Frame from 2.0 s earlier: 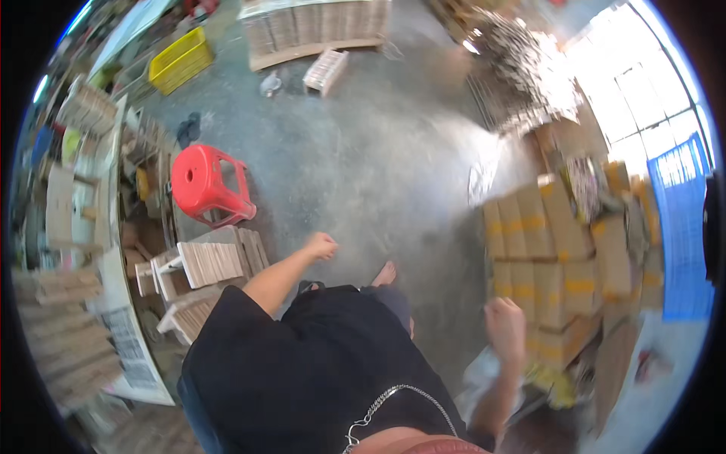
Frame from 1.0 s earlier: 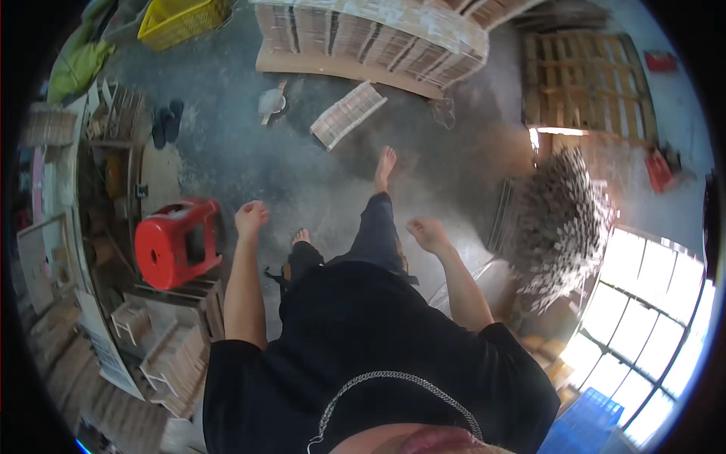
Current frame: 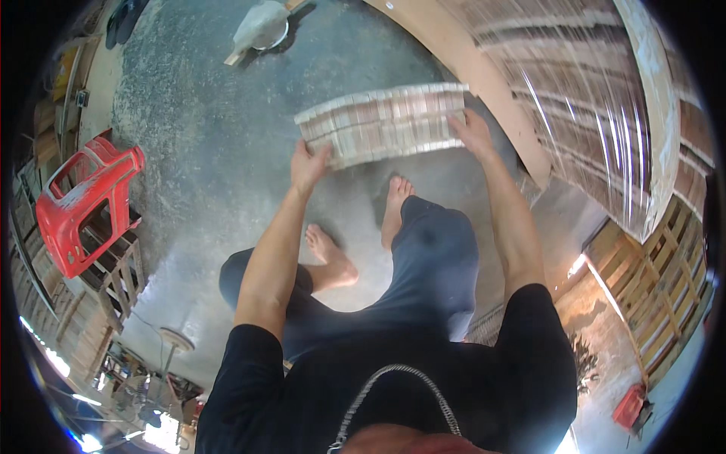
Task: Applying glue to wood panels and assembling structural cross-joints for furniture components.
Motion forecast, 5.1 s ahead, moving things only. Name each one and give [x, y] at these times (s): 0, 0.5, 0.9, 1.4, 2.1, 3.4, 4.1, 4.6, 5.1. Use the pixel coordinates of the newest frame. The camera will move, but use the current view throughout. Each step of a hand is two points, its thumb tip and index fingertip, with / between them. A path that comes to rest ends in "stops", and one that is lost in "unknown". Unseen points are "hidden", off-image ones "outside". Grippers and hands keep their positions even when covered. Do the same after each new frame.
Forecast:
bundle of wooden frame pieces: [386, 125] [335, 108] [333, 98] [321, 91] [317, 105] [320, 96] [320, 111] [313, 97] [324, 80]
left hand: [328, 145]/[314, 139] [274, 139]/[262, 134] [242, 124]/[258, 126] [221, 128]/[242, 115] [250, 142]/[252, 144] [274, 158]/[263, 148] [273, 153]/[267, 165] [281, 154]/[280, 168] [295, 138]/[290, 152]
right hand: [449, 115]/[455, 113] [408, 101]/[415, 90] [412, 63]/[410, 71] [444, 43]/[413, 39] [394, 68]/[397, 66] [381, 110]/[394, 73] [375, 82]/[388, 42] [360, 56]/[374, 32] [397, 33]/[396, 19]

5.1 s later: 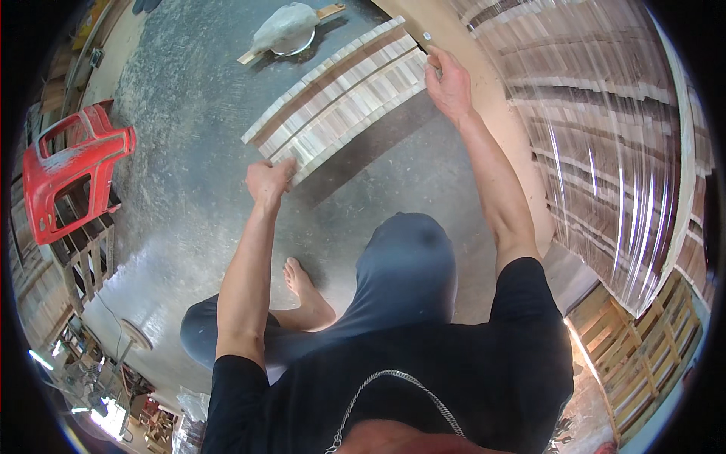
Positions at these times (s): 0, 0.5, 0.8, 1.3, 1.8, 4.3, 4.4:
bundle of wooden frame pieces: [338, 101] [342, 91] [342, 92] [342, 91] [348, 89] [358, 96] [355, 96]
small glue brush: [424, 47] [436, 44] [435, 47] [433, 46] [438, 44] [342, 22] [330, 26]
left hand: [293, 159]/[284, 174] [298, 149]/[288, 164] [298, 150]/[288, 164] [300, 148]/[289, 162] [305, 145]/[292, 155] [319, 158]/[305, 146] [320, 158]/[306, 147]
right hand: [427, 66]/[429, 50] [439, 50]/[442, 41] [440, 53]/[442, 42] [441, 53]/[442, 53] [443, 51]/[441, 52] [350, 30]/[350, 22] [336, 35]/[336, 27]

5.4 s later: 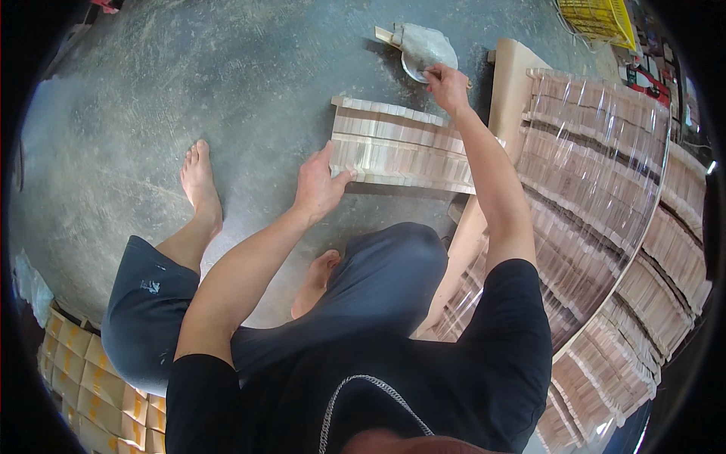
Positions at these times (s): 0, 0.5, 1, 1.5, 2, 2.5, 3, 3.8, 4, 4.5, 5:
small glue brush: [427, 72] [427, 74] [431, 75] [485, 89] [480, 164] [459, 155] [401, 139] [420, 63] [424, 69] [424, 71] [430, 74]
right hand: [428, 72]/[429, 70] [434, 72]/[432, 72] [444, 75]/[440, 74] [503, 96]/[496, 95] [496, 171]/[493, 169] [466, 156]/[465, 156] [412, 142]/[412, 142] [419, 65]/[420, 61] [425, 69]/[425, 67] [437, 69]/[432, 70] [448, 74]/[441, 74]

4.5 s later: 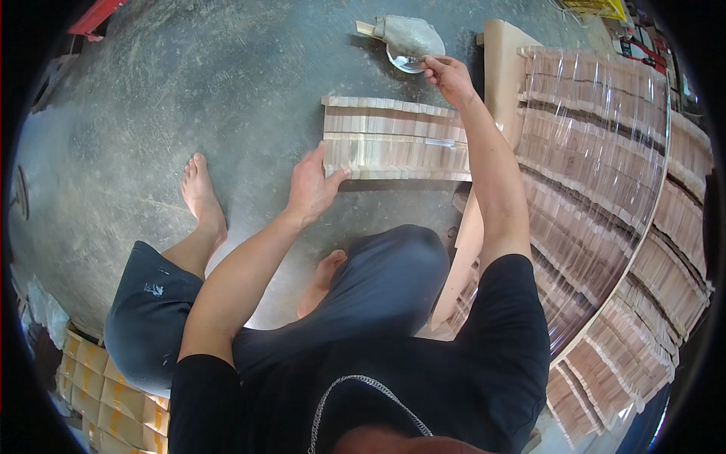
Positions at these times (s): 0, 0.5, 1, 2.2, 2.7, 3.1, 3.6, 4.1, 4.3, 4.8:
bundle of wooden frame pieces: [395, 140] [399, 140] [410, 141] [410, 142] [397, 140] [395, 139] [394, 140] [395, 139] [396, 140] [405, 140]
small glue brush: [413, 61] [420, 64] [502, 122] hidden [420, 65] [409, 56] [414, 64] [414, 62] [417, 63] [439, 63]
right hand: [426, 58]/[421, 60] [437, 62]/[430, 63] [524, 126]/[515, 123] [426, 148]/[428, 149] [432, 65]/[431, 66] [411, 56]/[410, 53] [421, 62]/[421, 61] [430, 59]/[422, 59] [432, 60]/[424, 61] [464, 65]/[452, 64]

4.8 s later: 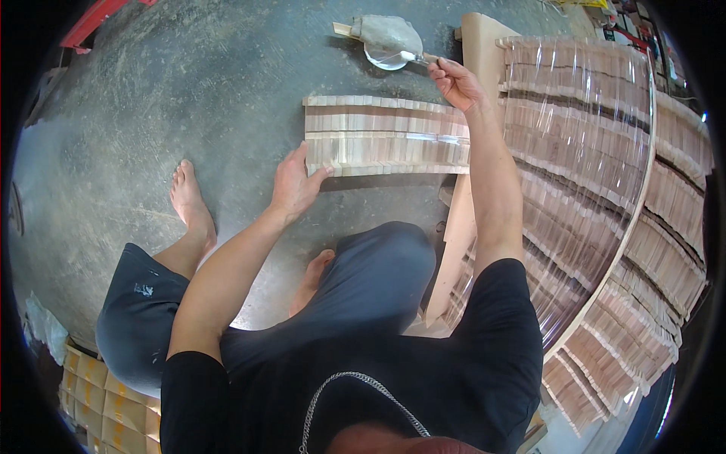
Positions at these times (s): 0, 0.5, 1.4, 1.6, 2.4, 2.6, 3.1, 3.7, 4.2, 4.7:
bundle of wooden frame pieces: [387, 136] [388, 136] [386, 137] [389, 137] [389, 136] [389, 137] [374, 134] stops
small glue brush: [419, 59] [470, 122] hidden hidden [470, 143] [463, 139] [382, 133] [361, 132] [341, 132] [345, 131]
right hand: [443, 59]/[432, 59] [497, 123]/[478, 120] [352, 148]/[361, 151] [323, 146]/[332, 146] [477, 144]/[476, 144] [464, 140]/[465, 141] [390, 130]/[390, 133] [299, 137]/[309, 134] [360, 121]/[353, 122] [363, 129]/[356, 129]

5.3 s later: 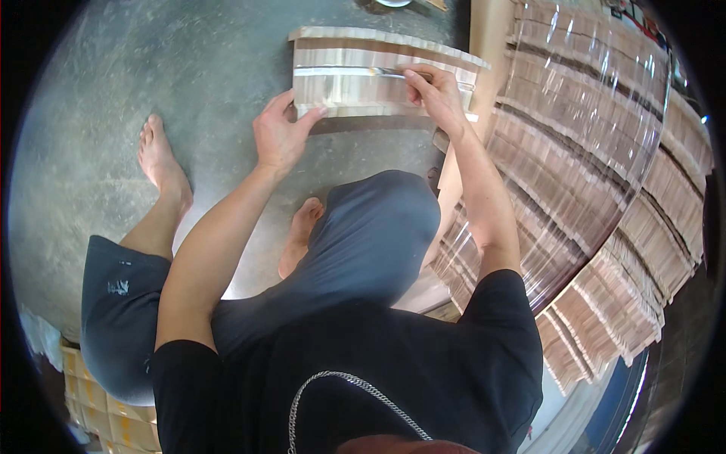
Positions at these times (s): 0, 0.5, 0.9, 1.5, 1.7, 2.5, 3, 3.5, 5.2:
small glue brush: [402, 73] [479, 91] [477, 90] [447, 84] [403, 75] [405, 0] [406, 0] outside [437, 2]
right hand: [409, 73]/[399, 71] [489, 90]/[482, 88] [484, 92]/[484, 88] [459, 93]/[456, 89] [417, 83]/[412, 79] [413, 0]/outside [418, 0]/[413, 1] [405, 0]/[404, 1] [441, 6]/[440, 5]

